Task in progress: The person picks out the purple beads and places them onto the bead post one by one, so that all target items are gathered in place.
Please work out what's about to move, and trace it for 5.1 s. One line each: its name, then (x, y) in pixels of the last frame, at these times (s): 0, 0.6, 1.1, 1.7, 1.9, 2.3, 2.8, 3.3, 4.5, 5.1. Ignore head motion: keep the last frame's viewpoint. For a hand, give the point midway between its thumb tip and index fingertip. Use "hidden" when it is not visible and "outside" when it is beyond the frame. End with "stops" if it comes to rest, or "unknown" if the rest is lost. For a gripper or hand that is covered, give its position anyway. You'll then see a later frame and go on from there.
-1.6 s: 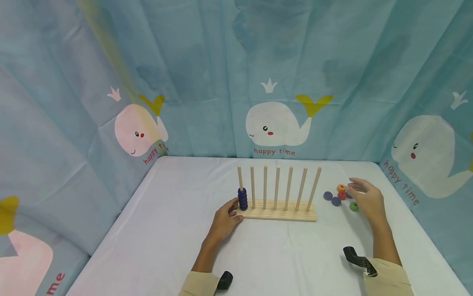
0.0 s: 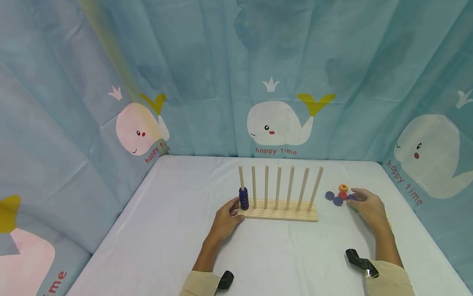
purple bead: (353, 197) (352, 192) (353, 185) (351, 177) (350, 174) (344, 171) (338, 162) (327, 155) (283, 159) (265, 160)
right hand: (349, 196) (351, 190) (351, 184) (350, 176) (348, 173) (341, 170) (336, 163) (324, 156) (279, 162) (259, 161)

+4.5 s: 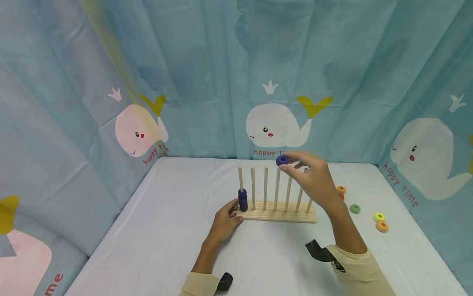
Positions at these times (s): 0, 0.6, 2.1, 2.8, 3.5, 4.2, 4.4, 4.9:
purple bead: (282, 160) (264, 161) (241, 165) (241, 188) stops
right hand: (278, 163) (259, 163) (236, 167) (240, 167) (270, 167) (304, 171) (313, 171) (332, 171)

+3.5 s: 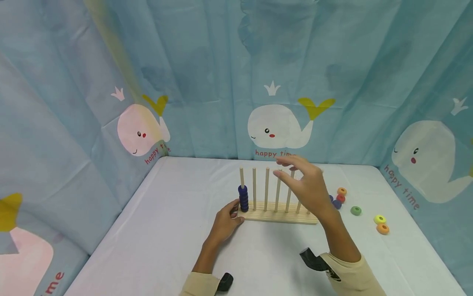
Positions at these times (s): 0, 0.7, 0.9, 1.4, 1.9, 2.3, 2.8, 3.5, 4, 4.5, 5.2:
right hand: (272, 167) (306, 172) (315, 172) (333, 172) (334, 176) (337, 183) (336, 191) (335, 197) (333, 199) stops

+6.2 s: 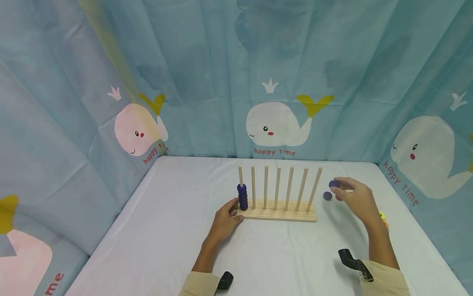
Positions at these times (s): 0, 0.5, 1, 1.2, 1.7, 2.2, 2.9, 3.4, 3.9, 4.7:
purple bead: (334, 185) (336, 177) (335, 167) (335, 163) (325, 159) (309, 157) (293, 158) (280, 158) (269, 161) (249, 164)
right hand: (332, 183) (334, 177) (333, 168) (333, 163) (322, 160) (305, 160) (289, 161) (276, 161) (265, 163) (245, 167)

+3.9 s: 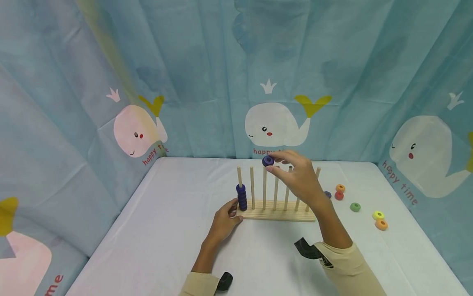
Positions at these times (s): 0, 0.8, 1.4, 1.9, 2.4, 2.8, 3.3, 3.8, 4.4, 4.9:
purple bead: (268, 161) (248, 165) (240, 167) (239, 165) (240, 183) stops
right hand: (263, 164) (244, 168) (235, 168) (234, 166) (236, 166) (246, 167) (274, 167) (300, 167) (327, 168) (332, 170)

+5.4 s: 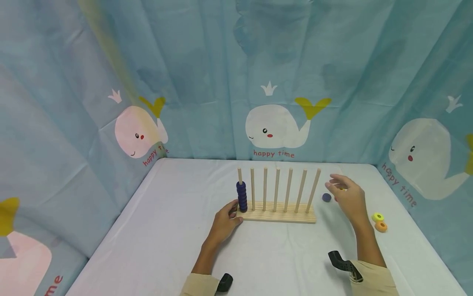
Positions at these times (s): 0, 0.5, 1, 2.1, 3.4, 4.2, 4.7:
purple bead: (327, 197) (327, 197) (327, 197) (326, 196) (328, 165) (312, 157) (296, 159)
right hand: (327, 179) (324, 187) (323, 194) (323, 195) (327, 165) (310, 157) (293, 160)

